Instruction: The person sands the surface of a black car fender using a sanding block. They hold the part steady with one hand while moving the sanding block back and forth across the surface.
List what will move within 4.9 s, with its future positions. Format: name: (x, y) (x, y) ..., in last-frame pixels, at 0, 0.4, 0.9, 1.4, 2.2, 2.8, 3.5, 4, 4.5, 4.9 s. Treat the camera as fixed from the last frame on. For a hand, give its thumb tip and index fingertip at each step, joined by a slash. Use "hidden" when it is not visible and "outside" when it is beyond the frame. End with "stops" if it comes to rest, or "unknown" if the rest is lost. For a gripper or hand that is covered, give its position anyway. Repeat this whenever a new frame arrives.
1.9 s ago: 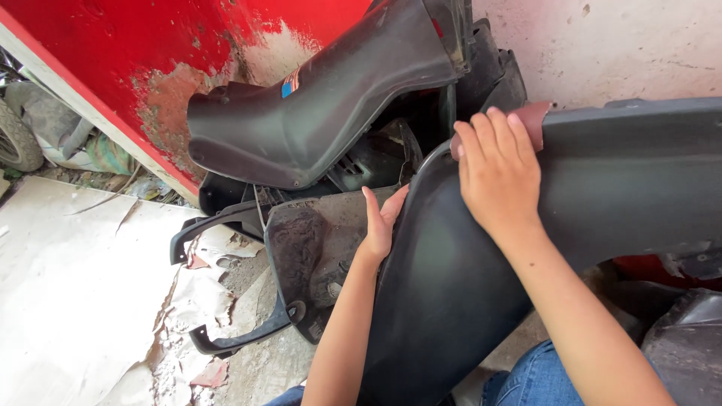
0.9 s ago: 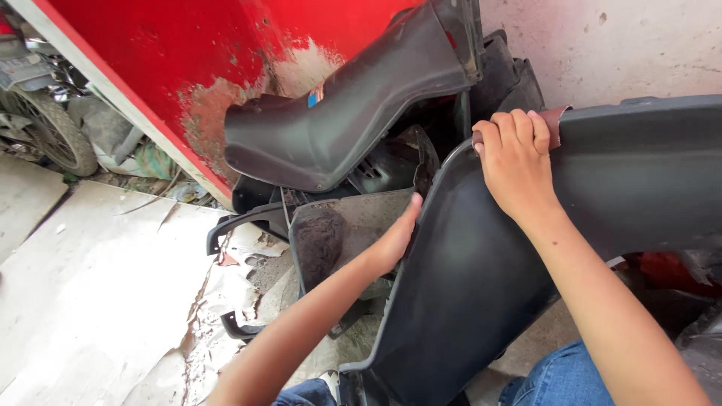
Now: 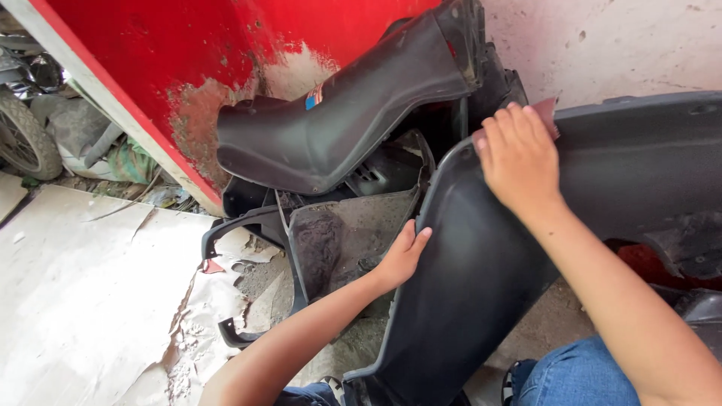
black plastic fender panel: (513, 226) (504, 229) (502, 228) (502, 230) (500, 229) (498, 224) (502, 224) (497, 228) (481, 230) (462, 239)
reddish-brown sandpaper: (521, 125) (452, 159) (450, 170) (453, 173) (446, 164) (489, 130) (587, 96) (573, 180) (564, 234) (559, 266)
left hand: (428, 229)/(431, 229) (422, 236)/(419, 227) (428, 239)/(424, 236) (434, 245)/(426, 238) (435, 253)/(414, 223) (431, 249)/(420, 228) (426, 245)/(424, 237) (420, 247)/(421, 240) (402, 256)/(403, 248) (372, 265)/(378, 267)
right hand: (479, 140)/(488, 121) (435, 197)/(424, 179) (434, 200)/(423, 186) (437, 198)/(428, 185) (434, 197)/(429, 185) (453, 146)/(458, 131) (536, 119)/(549, 103) unknown

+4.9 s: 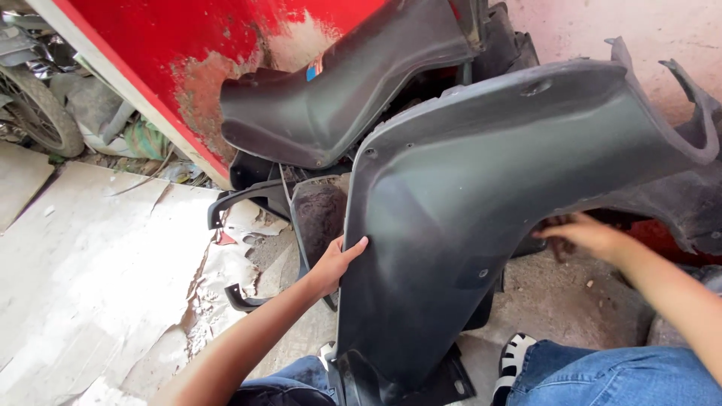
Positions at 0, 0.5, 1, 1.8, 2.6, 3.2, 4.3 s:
black plastic fender panel: (457, 214) (439, 209) (431, 189) (452, 126) (451, 172) (446, 166) (440, 164)
reddish-brown sandpaper: (561, 242) (516, 244) (503, 231) (558, 177) (521, 191) (492, 222) (437, 180)
left hand: (366, 240)/(373, 242) (346, 237)/(353, 246) (331, 232)/(339, 240) (348, 168)/(363, 178) (355, 190)/(369, 198) (356, 193)/(361, 195) (356, 196)/(361, 192)
right hand: (541, 233)/(538, 227) (505, 230)/(499, 226) (500, 208)/(492, 221) (535, 163)/(552, 121) (496, 190)/(511, 178) (473, 222)/(480, 222) (426, 211)/(432, 194)

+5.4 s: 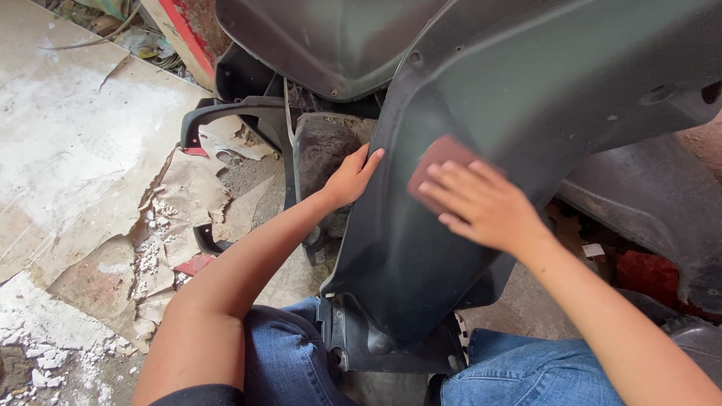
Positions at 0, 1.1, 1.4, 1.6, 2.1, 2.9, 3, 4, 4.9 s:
reddish-brown sandpaper: (449, 177) (494, 118) (420, 176) (506, 97) (461, 110) (440, 113) (449, 102) (484, 103) (431, 127)
right hand: (440, 223)/(421, 191) (458, 167)/(451, 130) (421, 205)/(403, 176) (464, 145)/(462, 107) (433, 146)/(433, 112) (410, 158)/(409, 116) (417, 146)/(423, 100) (441, 151)/(452, 103) (408, 161)/(408, 122)

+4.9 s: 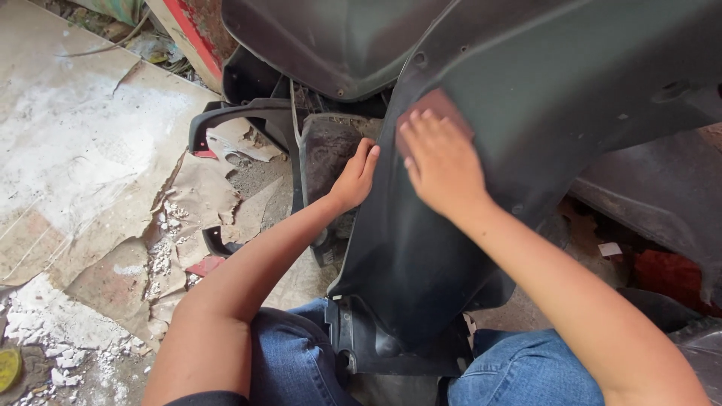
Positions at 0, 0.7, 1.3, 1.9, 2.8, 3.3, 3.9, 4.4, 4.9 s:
reddish-brown sandpaper: (433, 127) (468, 112) (469, 140) (441, 186) (625, 34) (431, 150) (426, 162) (427, 158) (420, 164)
right hand: (410, 161)/(411, 122) (438, 153)/(444, 109) (440, 194)/(434, 149) (429, 230)/(415, 194) (551, 101)/(574, 43) (415, 193)/(417, 146) (411, 204)/(404, 160) (410, 196)/(407, 149) (402, 204)/(401, 154)

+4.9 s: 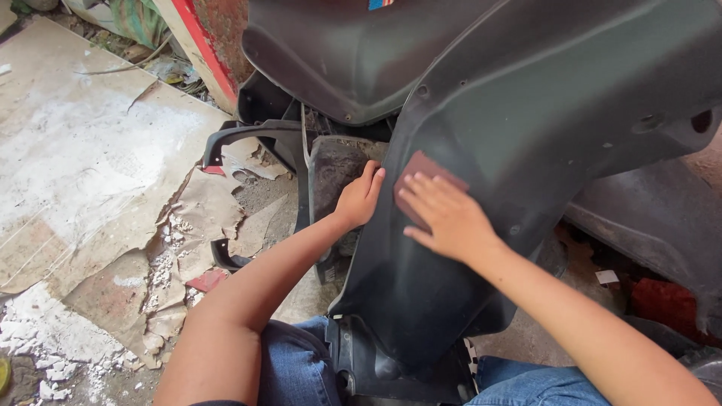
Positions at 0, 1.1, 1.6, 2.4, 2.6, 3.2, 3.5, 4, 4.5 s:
reddish-brown sandpaper: (429, 188) (453, 131) (444, 130) (430, 160) (438, 151) (407, 182) (429, 158) (431, 153) (415, 158)
right hand: (410, 226)/(410, 178) (407, 175)/(425, 128) (397, 170)/(411, 123) (397, 202)/(406, 151) (396, 201)/(411, 148) (386, 220)/(392, 171) (407, 190)/(407, 155) (405, 183)/(413, 143) (393, 188)/(396, 152)

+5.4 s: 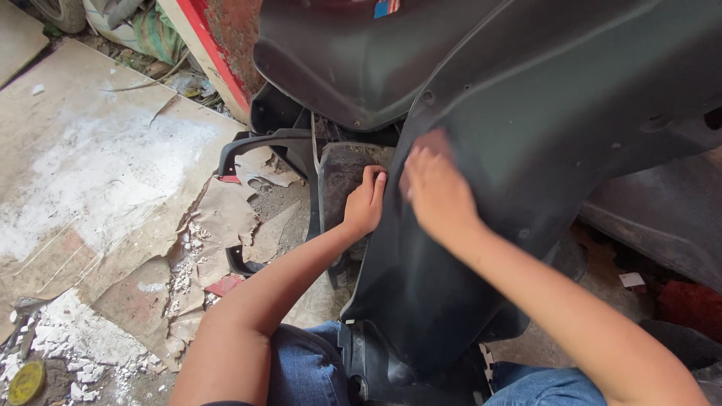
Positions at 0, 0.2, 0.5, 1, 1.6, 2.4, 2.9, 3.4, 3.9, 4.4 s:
black plastic fender panel: (499, 177) (498, 176) (498, 178) (496, 178) (487, 186) (478, 206) (475, 205) (482, 207) stops
reddish-brown sandpaper: (429, 161) (425, 181) (430, 191) (440, 197) (447, 246) (502, 203) (455, 218) (452, 206) (441, 217) (466, 218)
left hand: (381, 175)/(381, 171) (381, 177)/(381, 173) (383, 178)/(383, 174) (393, 182)/(385, 175) (392, 198)/(413, 166) (404, 204)/(423, 182) stops
right hand: (411, 196)/(412, 160) (412, 213)/(412, 175) (416, 229)/(414, 192) (432, 237)/(424, 200) (454, 272)/(437, 241) (482, 247)/(473, 216) (452, 254)/(445, 222) (441, 231)/(441, 201) (430, 244)/(428, 216) (454, 244)/(452, 210)

